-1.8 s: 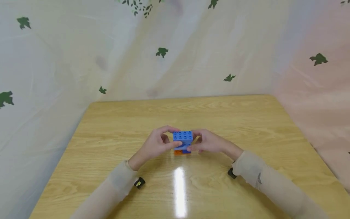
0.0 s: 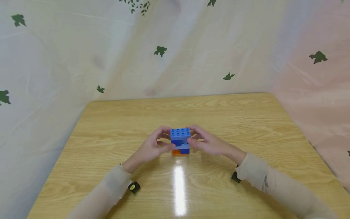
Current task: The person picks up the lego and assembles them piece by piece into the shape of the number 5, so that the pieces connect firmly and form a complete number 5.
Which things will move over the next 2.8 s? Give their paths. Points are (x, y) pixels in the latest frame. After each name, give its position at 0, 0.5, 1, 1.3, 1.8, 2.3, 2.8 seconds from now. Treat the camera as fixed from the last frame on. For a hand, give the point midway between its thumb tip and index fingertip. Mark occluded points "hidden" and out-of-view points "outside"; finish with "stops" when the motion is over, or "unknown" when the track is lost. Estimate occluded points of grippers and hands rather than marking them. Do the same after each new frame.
blue and orange lego number 5: (180, 143) (181, 134) (178, 131) stops
left hand: (175, 138) (174, 123) (172, 122) (171, 123) (170, 122) (170, 124) (170, 126)
right hand: (186, 134) (186, 119) (183, 117) (183, 119) (182, 122) (178, 125) (178, 125)

